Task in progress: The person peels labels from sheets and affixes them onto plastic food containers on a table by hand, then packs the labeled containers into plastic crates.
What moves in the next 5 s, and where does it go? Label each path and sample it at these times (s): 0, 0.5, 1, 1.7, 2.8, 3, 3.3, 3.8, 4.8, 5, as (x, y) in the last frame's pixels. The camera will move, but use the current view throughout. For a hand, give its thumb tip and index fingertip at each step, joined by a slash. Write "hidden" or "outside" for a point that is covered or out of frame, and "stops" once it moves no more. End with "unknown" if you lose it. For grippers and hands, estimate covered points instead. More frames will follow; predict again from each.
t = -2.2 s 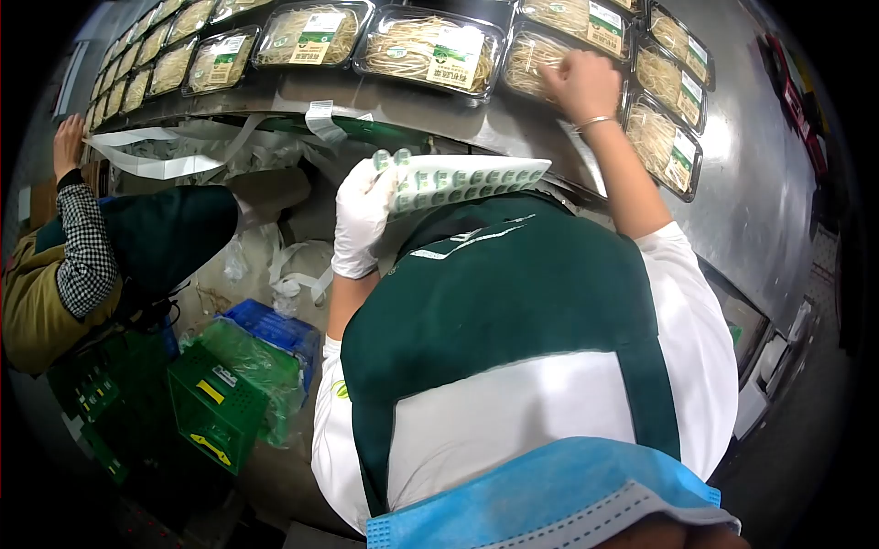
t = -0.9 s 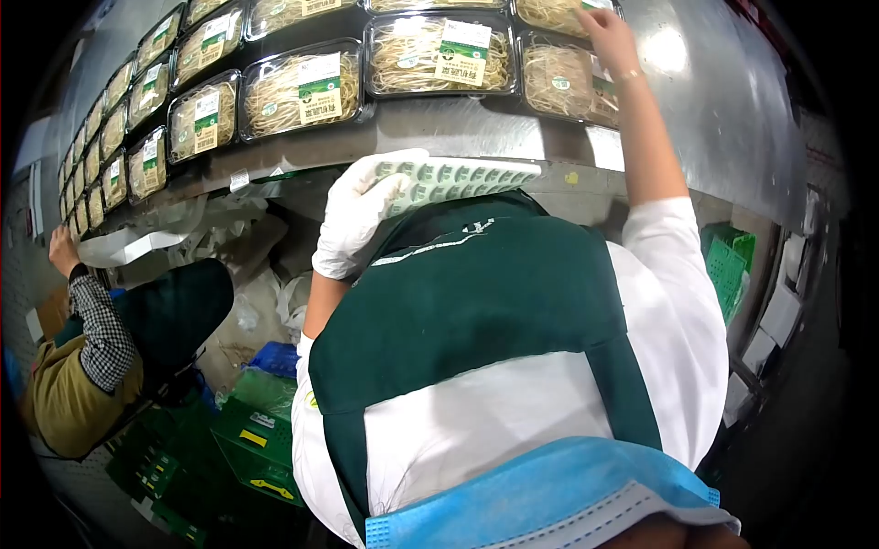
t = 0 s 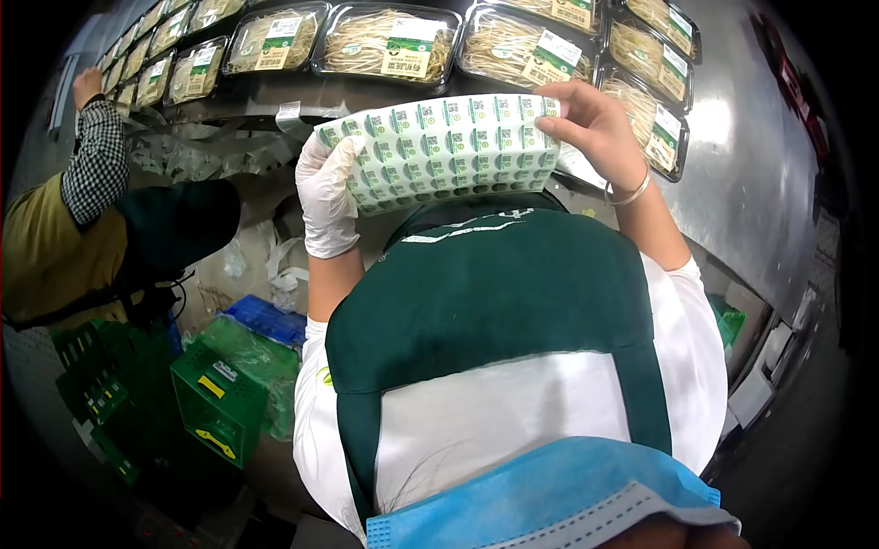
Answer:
sheet of green oval stickers: (442, 148) (440, 151) (447, 148) (640, 37) (712, 155) stops
long strip of white labels: (290, 118) (290, 118) (290, 118) (296, 115) (421, 150) (409, 160) (383, 190) (354, 235) (322, 289) (301, 311)
left hand: (352, 139)/(352, 121) (352, 138)/(354, 112) (365, 125)/(369, 106) (298, 102)/(258, 99) (378, 160)/(375, 170) (363, 180)/(361, 186) (337, 221)/(346, 219) (352, 272)/(357, 271) (261, 368)/(268, 360) (250, 384)/(254, 378)
right hand: (541, 121)/(536, 95) (537, 116)/(540, 89) (665, 9)/(670, 12) (690, 95)/(691, 80) (482, 193)/(469, 120) (431, 195)/(414, 154) (386, 212)/(361, 193) (331, 251)/(338, 228) (300, 280)/(304, 276) (265, 281)/(271, 282)

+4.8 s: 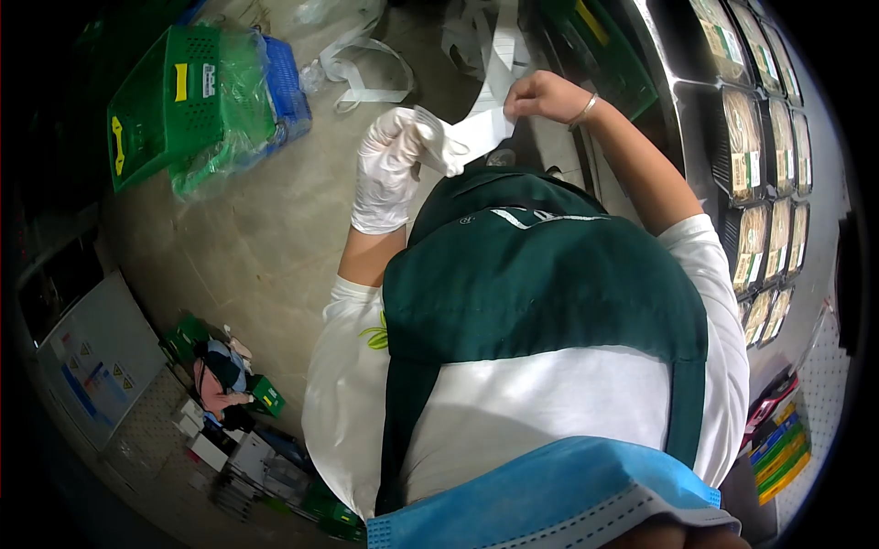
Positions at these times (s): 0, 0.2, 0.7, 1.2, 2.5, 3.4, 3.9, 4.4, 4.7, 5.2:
long strip of white labels: (478, 132) (426, 119) (480, 96) (685, 245) (762, 277) (764, 284) (792, 341) (768, 278) (764, 237) (751, 177)
left hand: (411, 127)/(427, 131) (316, 117)/(335, 117) (469, 90)/(483, 100) (655, 254)/(678, 236) (755, 265)/(750, 265) (767, 271)/(763, 274) (809, 399)/(794, 394) (767, 276)/(781, 264) (755, 236)/(756, 230) (749, 176)/(758, 177)
right hand: (511, 111)/(510, 112) (510, 71)/(506, 77) (525, 64)/(512, 64) (708, 263)/(710, 260) (763, 289)/(765, 281) (765, 298)/(771, 285) (792, 308)/(791, 312) (790, 307)/(797, 295) (768, 251)/(770, 249) (771, 248)/(771, 258)

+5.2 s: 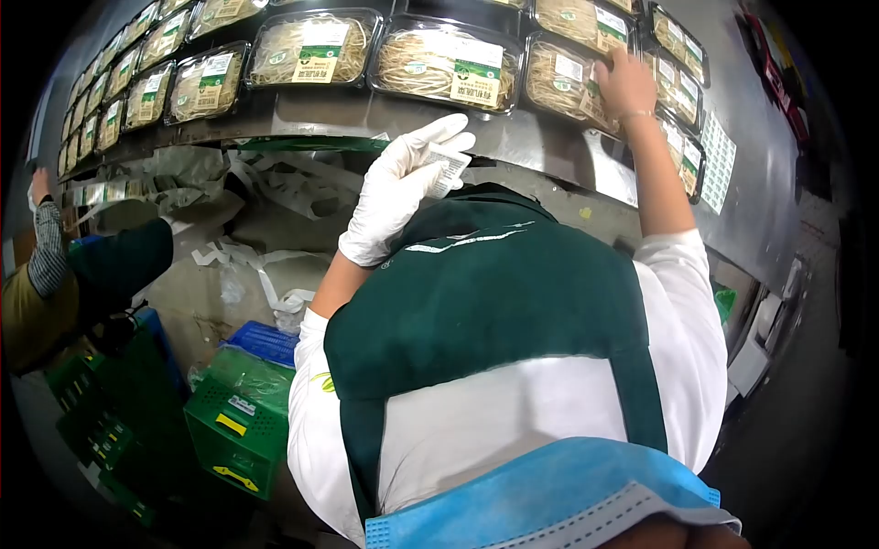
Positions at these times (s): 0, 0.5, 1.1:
long strip of white labels: (445, 169) (482, 130) (469, 124)
left hand: (447, 163)/(458, 129) (489, 126)/(484, 117) (464, 107)/(471, 83)
right hand: (588, 57)/(602, 55) (575, 2)/outside (568, 120)/(579, 77)

